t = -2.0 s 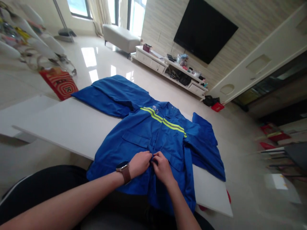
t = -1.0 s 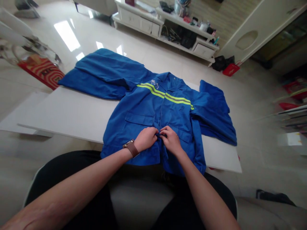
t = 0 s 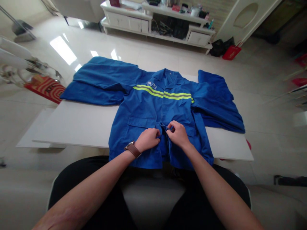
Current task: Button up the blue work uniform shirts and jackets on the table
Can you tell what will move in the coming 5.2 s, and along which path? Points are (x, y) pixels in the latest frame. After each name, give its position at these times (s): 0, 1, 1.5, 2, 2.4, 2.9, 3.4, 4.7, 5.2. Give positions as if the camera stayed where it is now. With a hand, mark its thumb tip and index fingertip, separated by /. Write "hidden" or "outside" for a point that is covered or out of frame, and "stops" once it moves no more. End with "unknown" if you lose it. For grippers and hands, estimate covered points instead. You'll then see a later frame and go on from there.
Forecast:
left hand: (157, 139)/(160, 137) (162, 124)/(161, 122) (171, 115)/(168, 119) (170, 114)/(169, 122) (163, 115)/(166, 118) (169, 114)/(165, 114) (170, 119)/(167, 115) (164, 122)/(168, 119) (163, 123)/(168, 119)
right hand: (168, 129)/(168, 130) (172, 129)/(169, 125) (174, 125)/(170, 124) (169, 118)/(170, 117) (170, 118)/(167, 118) (171, 115)/(168, 116) (172, 117)/(170, 120) (168, 120)/(166, 119) (168, 120)/(165, 120)

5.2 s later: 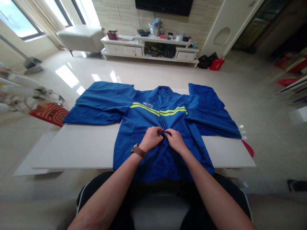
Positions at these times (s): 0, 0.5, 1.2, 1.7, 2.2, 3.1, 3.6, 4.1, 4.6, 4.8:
left hand: (160, 137)/(164, 133) (160, 137)/(164, 132) (154, 167)/(155, 162) (158, 152)/(157, 155) (163, 136)/(163, 136) (166, 147)/(162, 146) (164, 145)/(165, 146) (160, 142)/(164, 140) (160, 139)/(162, 137) (159, 137)/(163, 135)
right hand: (165, 133)/(162, 133) (168, 131)/(166, 133) (167, 138)/(165, 144) (166, 145)/(169, 152) (166, 139)/(169, 145) (170, 138)/(169, 133) (168, 138)/(166, 140) (167, 142)/(165, 140) (167, 140)/(167, 140) (168, 136)/(169, 137)

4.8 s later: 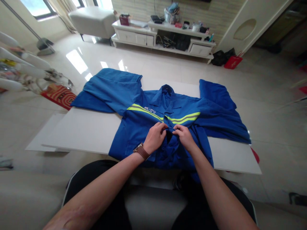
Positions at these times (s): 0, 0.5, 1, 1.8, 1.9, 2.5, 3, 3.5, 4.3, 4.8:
left hand: (165, 131)/(168, 129) (164, 131)/(168, 130) (165, 132)/(168, 130) (155, 138)/(159, 138) (156, 138)/(158, 138) (169, 120)/(170, 118) (168, 125)/(171, 126) (167, 124)/(168, 120) (168, 123)/(171, 126) (168, 124)/(170, 127)
right hand: (173, 131)/(175, 132) (169, 132)/(169, 130) (170, 130)/(170, 130) (177, 127)/(174, 126) (175, 127)/(173, 126) (176, 126)/(174, 131) (174, 129)/(170, 122) (179, 126)/(171, 122) (174, 124)/(172, 123) (174, 124)/(172, 124)

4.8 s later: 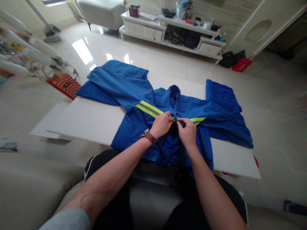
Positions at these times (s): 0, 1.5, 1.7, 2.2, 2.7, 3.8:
left hand: (172, 121)/(174, 124) (169, 117)/(172, 116) (162, 110)/(161, 109) (147, 100)/(145, 100) (144, 98)/(146, 95) (136, 56)/(132, 54)
right hand: (178, 121)/(176, 121) (197, 118)/(196, 118) (198, 118)/(199, 118) (208, 118)/(210, 118) (197, 114)/(196, 111) (219, 78)/(221, 73)

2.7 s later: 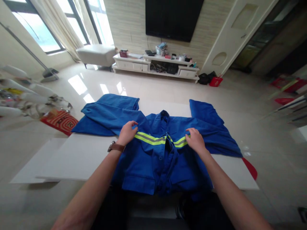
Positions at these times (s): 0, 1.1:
blue work jacket with yellow reflective stripes: (162, 150) (161, 144)
left hand: (138, 128)/(139, 124) (128, 95)/(124, 93)
right hand: (186, 134)/(185, 131) (197, 102)/(197, 98)

